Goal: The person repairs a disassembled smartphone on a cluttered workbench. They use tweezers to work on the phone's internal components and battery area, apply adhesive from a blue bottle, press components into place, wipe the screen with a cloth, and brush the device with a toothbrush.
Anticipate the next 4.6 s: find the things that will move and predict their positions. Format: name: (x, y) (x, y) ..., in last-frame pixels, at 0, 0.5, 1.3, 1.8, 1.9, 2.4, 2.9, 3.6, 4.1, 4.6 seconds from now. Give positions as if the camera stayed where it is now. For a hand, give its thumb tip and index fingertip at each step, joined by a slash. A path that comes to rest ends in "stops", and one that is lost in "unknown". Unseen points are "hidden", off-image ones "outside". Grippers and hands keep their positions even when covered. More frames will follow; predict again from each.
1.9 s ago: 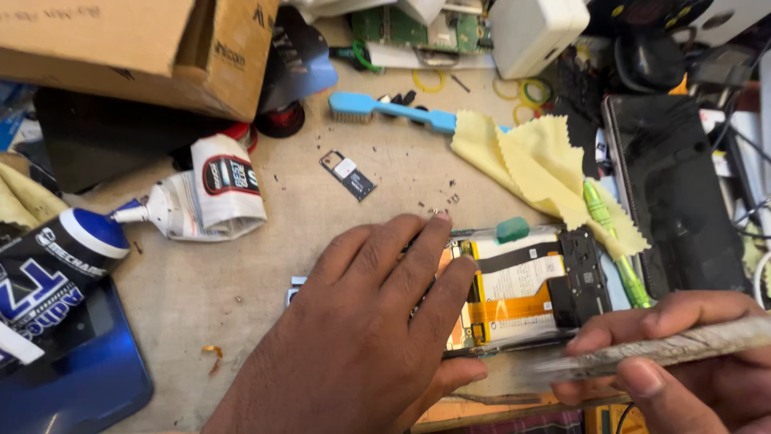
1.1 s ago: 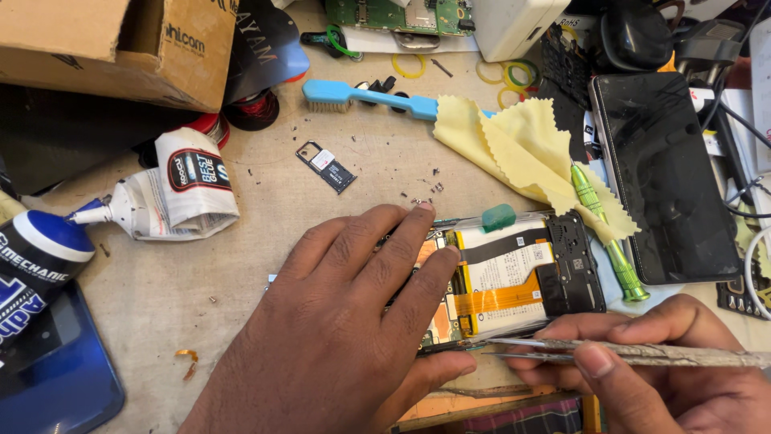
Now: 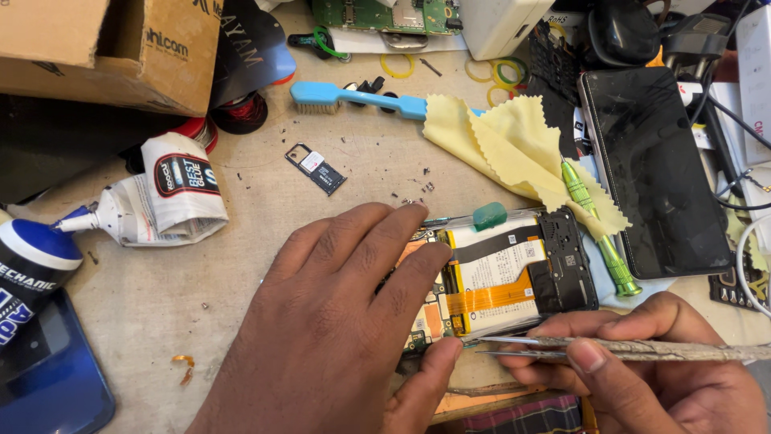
metal tweezers with wrapped handle: (630, 351) (629, 348) (632, 349) (630, 348) (630, 346) (629, 353) (629, 350) (626, 364) stops
right hand: (593, 341)/(612, 335) (590, 341)/(602, 339) (593, 344)/(612, 339) (589, 345)/(604, 341) (588, 344)/(603, 336) (590, 350)/(611, 338) (609, 346)/(627, 329) (593, 349)/(622, 338) stops

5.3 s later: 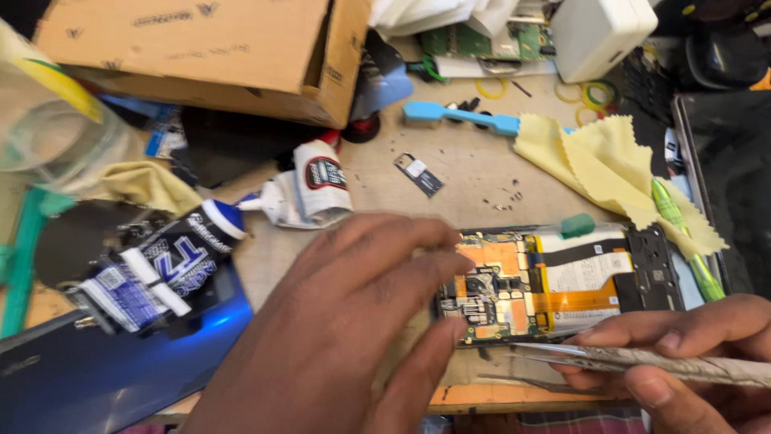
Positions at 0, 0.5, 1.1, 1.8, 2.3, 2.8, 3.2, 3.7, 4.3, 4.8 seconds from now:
metal tweezers with wrapped handle: (663, 364) (657, 378) (633, 289) (709, 312) (689, 275) (689, 275) (683, 299) (760, 375) (718, 366) (719, 367)
left hand: (465, 340)/(464, 266) (473, 383)/(464, 364) (295, 310)/(288, 296) (530, 365)/(542, 260) (535, 357)/(540, 251) (537, 362)/(539, 254) (539, 364)/(545, 273) (549, 344)/(553, 255) stops
right hand: (653, 361)/(677, 345) (633, 374)/(667, 340) (601, 334)/(619, 300) (702, 327)/(672, 262) (615, 403)/(584, 347) (611, 391)/(574, 338) (728, 289)/(676, 255) (720, 375)/outside (649, 372)/(687, 345) (645, 379)/(682, 348)

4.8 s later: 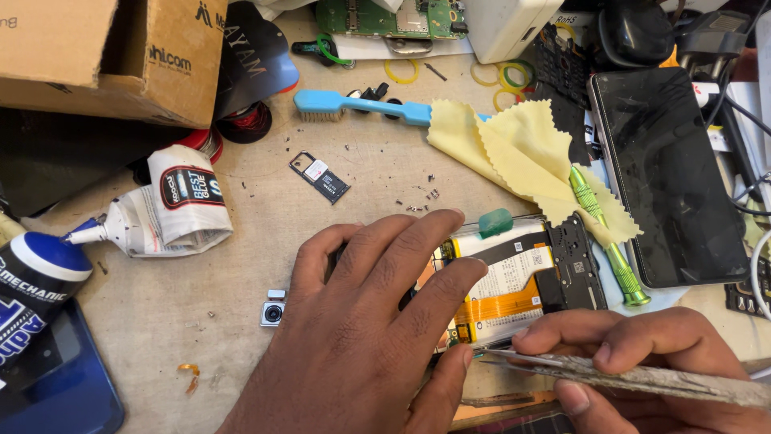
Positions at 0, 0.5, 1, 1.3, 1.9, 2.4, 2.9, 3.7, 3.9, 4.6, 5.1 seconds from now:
metal tweezers with wrapped handle: (635, 377) (642, 388) (553, 287) (604, 272) (310, 358) (456, 237) outside outside (617, 353) (517, 432) outside
blue and black T7 adhesive tube: (21, 294) (21, 294) (21, 294) (21, 294) (54, 276) (72, 314) (398, 366) (348, 332) (352, 362) (312, 309) (352, 261)
left hand: (463, 361)/(468, 267) (429, 369)/(439, 274) outside/(95, 385) (336, 370)/(327, 300) outside outside outside/(370, 382) (315, 405)/(293, 323) outside/(298, 363) (264, 362)/(241, 269) (278, 383)/(259, 204)
right hand: (570, 381)/(603, 349) (567, 379)/(603, 352) (542, 269)/(555, 239) (551, 267)/(584, 232) (248, 309)/(243, 278) (415, 241)/(402, 188) outside (672, 320)/(624, 279) (464, 327)/(468, 284) (691, 154)/(701, 122) (418, 378)/(392, 341)

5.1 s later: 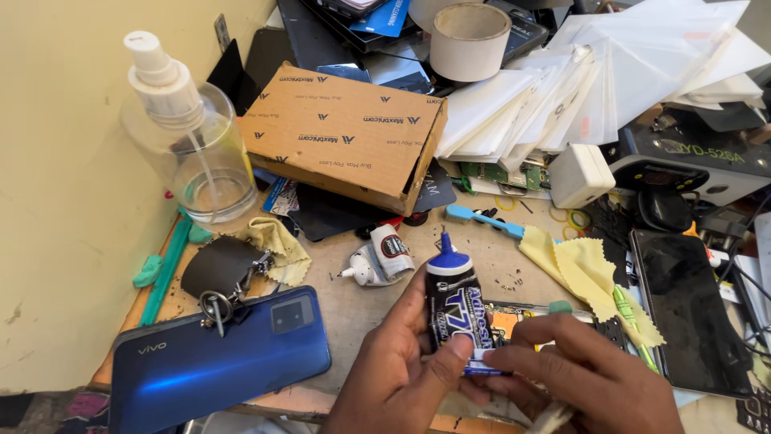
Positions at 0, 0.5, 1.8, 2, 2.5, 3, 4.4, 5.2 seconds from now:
metal tweezers with wrapped handle: (549, 417) (564, 424) (564, 381) (511, 410) (649, 400) (618, 337) (586, 350) (648, 356)
blue and black T7 adhesive tube: (457, 313) (462, 318) (512, 354) (463, 363) (412, 361) (420, 365) (423, 360) (288, 319)
left hand: (466, 341)/(443, 262) (464, 332)/(460, 267) (500, 362)/(510, 314) (389, 293)/(465, 334) (352, 265)/(405, 348) (372, 266)/(411, 342) (382, 261)/(417, 334) (268, 237)/(283, 278)
right hand: (506, 388)/(497, 357) (488, 370)/(499, 338) (518, 387)/(524, 342) (482, 400)/(494, 382) (661, 421)/(630, 399) (580, 365)/(583, 341) (550, 359)/(561, 337) (634, 361)/(623, 345)

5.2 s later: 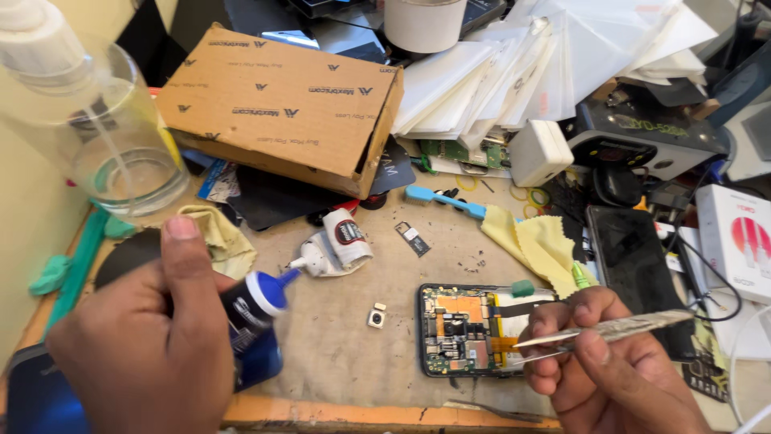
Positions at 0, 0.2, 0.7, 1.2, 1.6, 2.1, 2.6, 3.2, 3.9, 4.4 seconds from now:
metal tweezers with wrapped handle: (608, 332) (601, 336) (540, 310) (614, 354) (587, 335) (629, 329) (645, 346) (637, 372) (619, 400) (622, 399)
blue and black T7 adhesive tube: (231, 319) (227, 304) stops
left hand: (188, 227)/(217, 275) (189, 220)/(196, 282) (227, 277)/(185, 248) (458, 391)/(452, 364) (447, 367)/(456, 367) (354, 429)/(340, 359) (298, 416)/(294, 384) (384, 412)/(390, 384) (479, 376)/(493, 295) (481, 380)/(489, 324)
right hand: (596, 338)/(585, 322) (553, 352)/(554, 328) (484, 326)/(488, 305) (564, 364)/(572, 336) (565, 343)/(550, 324) (625, 328)/(608, 319) (649, 348)/(623, 338) (600, 378)/(597, 361) (570, 396)/(580, 386) (567, 392)/(579, 384)

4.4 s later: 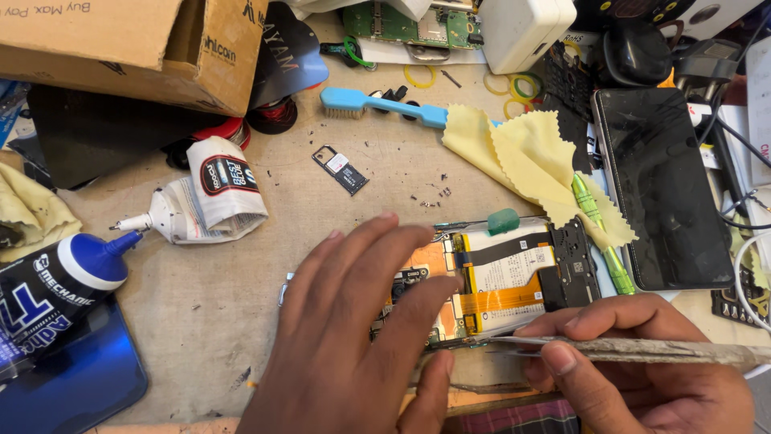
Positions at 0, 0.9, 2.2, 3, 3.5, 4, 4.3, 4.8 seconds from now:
left hand: (442, 364)/(446, 289) (455, 374)/(466, 354) (453, 375)/(461, 354) (452, 375)/(461, 357) (450, 380)/(460, 357) stops
right hand: (565, 345)/(580, 334) (568, 343)/(582, 333) (546, 344)/(564, 330) (555, 343)/(576, 328) (561, 345)/(577, 331) (556, 344)/(572, 338) (550, 344)/(568, 339) (547, 346)/(566, 340)

